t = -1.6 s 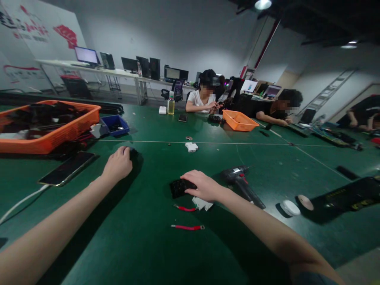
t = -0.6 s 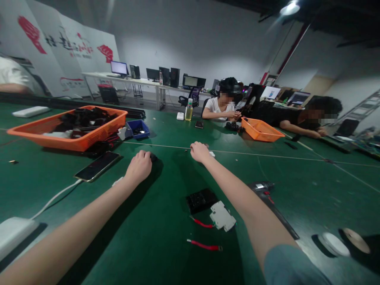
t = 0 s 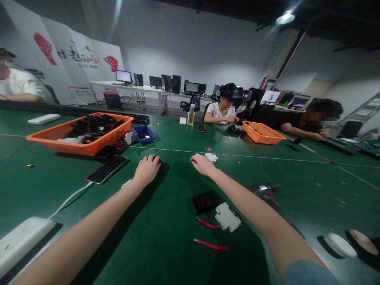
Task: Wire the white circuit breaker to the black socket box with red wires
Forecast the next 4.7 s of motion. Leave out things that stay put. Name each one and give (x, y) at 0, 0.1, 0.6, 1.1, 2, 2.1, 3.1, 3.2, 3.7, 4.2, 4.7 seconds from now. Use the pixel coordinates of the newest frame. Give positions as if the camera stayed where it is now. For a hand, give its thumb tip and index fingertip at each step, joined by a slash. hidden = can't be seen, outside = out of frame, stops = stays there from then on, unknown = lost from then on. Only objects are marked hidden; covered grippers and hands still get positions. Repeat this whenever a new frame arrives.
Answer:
right hand: (193, 162)/(192, 162) (199, 167)/(197, 168) (230, 200)/(226, 200) stops

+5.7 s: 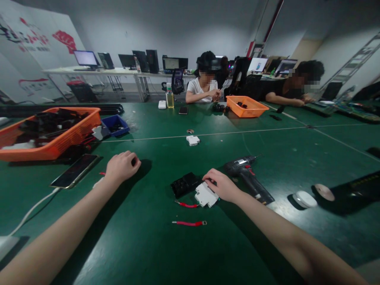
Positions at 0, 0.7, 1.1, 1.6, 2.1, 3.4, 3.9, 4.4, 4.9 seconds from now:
black socket box: (135, 162) (133, 161) (122, 168) (122, 168) (122, 168) (162, 146) (176, 138) (170, 139) (170, 139)
white circuit breaker: (98, 184) (112, 185) (120, 185) (121, 185) (124, 182) (160, 154) (175, 148) (171, 148) (171, 148)
red wire: (102, 173) (102, 173) (102, 173) (102, 173) (102, 173) (102, 173) (102, 173) (122, 162) (156, 149)
left hand: (139, 160)/(135, 163) (137, 160)/(133, 162) (122, 189)/(123, 180) (119, 189)/(123, 181) (118, 190)/(126, 180) (162, 155)/(165, 152) (178, 144)/(179, 138) (121, 163)/(119, 155) (151, 144)/(152, 140)

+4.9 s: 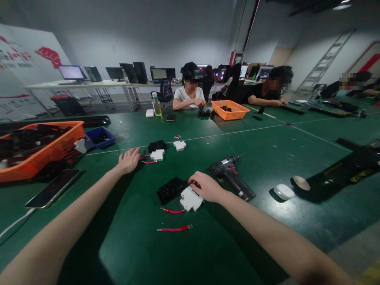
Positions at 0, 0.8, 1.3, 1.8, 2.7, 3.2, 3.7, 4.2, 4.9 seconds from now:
black socket box: (172, 190) (170, 190) (179, 176) (195, 174) stops
white circuit breaker with green switch: (191, 199) (185, 203) (186, 199) (183, 200) (184, 200) (187, 202) (187, 202) (186, 211) (185, 222)
red wire: (173, 212) (173, 212) (173, 212) (167, 208) (172, 199) (172, 199) (172, 198) (169, 218) (168, 224)
red wire: (175, 230) (175, 230) (175, 230) (175, 230) (175, 230) (175, 230) (175, 229) (161, 235) (191, 187)
left hand: (137, 153)/(138, 148) (150, 240)/(166, 220) (153, 236)/(167, 216) (150, 228)/(163, 209) (150, 226)/(156, 228) (148, 223)/(156, 226) (154, 231)/(157, 227) (135, 240)/(147, 239) (183, 180)/(185, 181)
right hand: (192, 185)/(189, 184) (184, 206)/(176, 187) (188, 190)/(182, 177) (183, 213)/(177, 201) (181, 206)/(176, 195) (183, 206)/(178, 195) (182, 204)/(178, 200) (181, 216)/(180, 214) (178, 231)/(181, 224)

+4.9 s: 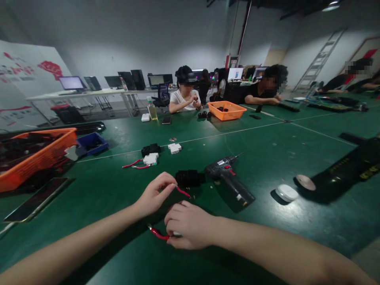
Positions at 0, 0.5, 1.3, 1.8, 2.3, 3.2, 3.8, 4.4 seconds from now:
white circuit breaker with green switch: (177, 232) (180, 232) (171, 210) (171, 210) (170, 222) (167, 206) (165, 214) (166, 215)
red wire: (159, 235) (160, 235) (139, 205) (139, 205) (136, 204) (132, 212) (135, 213) (138, 224)
left hand: (174, 184)/(177, 186) (153, 226)/(162, 217) (132, 209)/(136, 220) (132, 209)/(136, 217) (130, 204)/(121, 225) (133, 209)/(132, 208) (135, 216)/(129, 214) (138, 229)/(146, 220)
right hand: (169, 244)/(173, 234) (170, 240)/(172, 236) (173, 200)/(168, 205) (169, 209)/(167, 206) (171, 214)/(163, 210) (172, 206)/(170, 201) (170, 215)/(167, 208) (170, 214)/(166, 208)

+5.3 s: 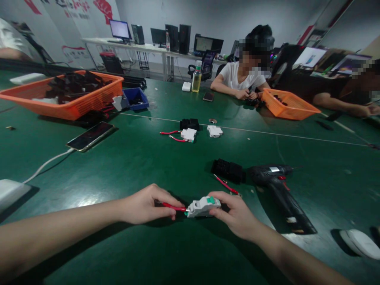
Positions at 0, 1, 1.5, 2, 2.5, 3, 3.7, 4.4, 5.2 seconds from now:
white circuit breaker with green switch: (203, 207) (205, 204) (203, 206) (202, 212) (201, 211) (202, 212) (202, 213) (192, 200) (188, 200)
red wire: (173, 207) (175, 204) (175, 204) (180, 210) (177, 208) (174, 211) (178, 211) (172, 198) (172, 201)
black cordless screwdriver: (279, 189) (279, 189) (279, 189) (279, 189) (279, 189) (279, 189) (277, 188) outside hidden
left hand: (176, 213)/(186, 210) (176, 209)/(186, 206) (177, 211)/(187, 208) (176, 215)/(188, 212) (176, 211)/(184, 209) (178, 211)/(183, 202) (186, 218)/(187, 210) (178, 204)/(180, 197) (177, 205)/(180, 198)
right hand: (208, 209)/(204, 200) (210, 208)/(206, 196) (209, 213)/(206, 201) (205, 222)/(200, 211) (203, 220)/(199, 206) (248, 184)/(252, 185) (264, 189)/(277, 192) outside/(299, 228) unknown

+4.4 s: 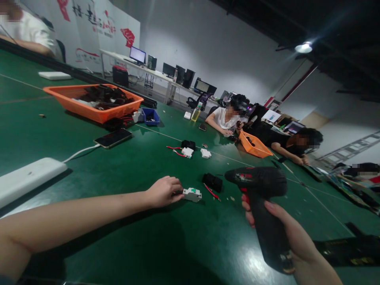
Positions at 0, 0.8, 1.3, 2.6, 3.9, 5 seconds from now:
black cordless screwdriver: (263, 202) (228, 219) (229, 219) (224, 215) (247, 189) (247, 194)
right hand: (260, 199)/(244, 198) (233, 224)/(213, 224) (234, 227)/(213, 223) (227, 220)/(211, 220) (241, 194)/(245, 193) (218, 198)/(218, 199)

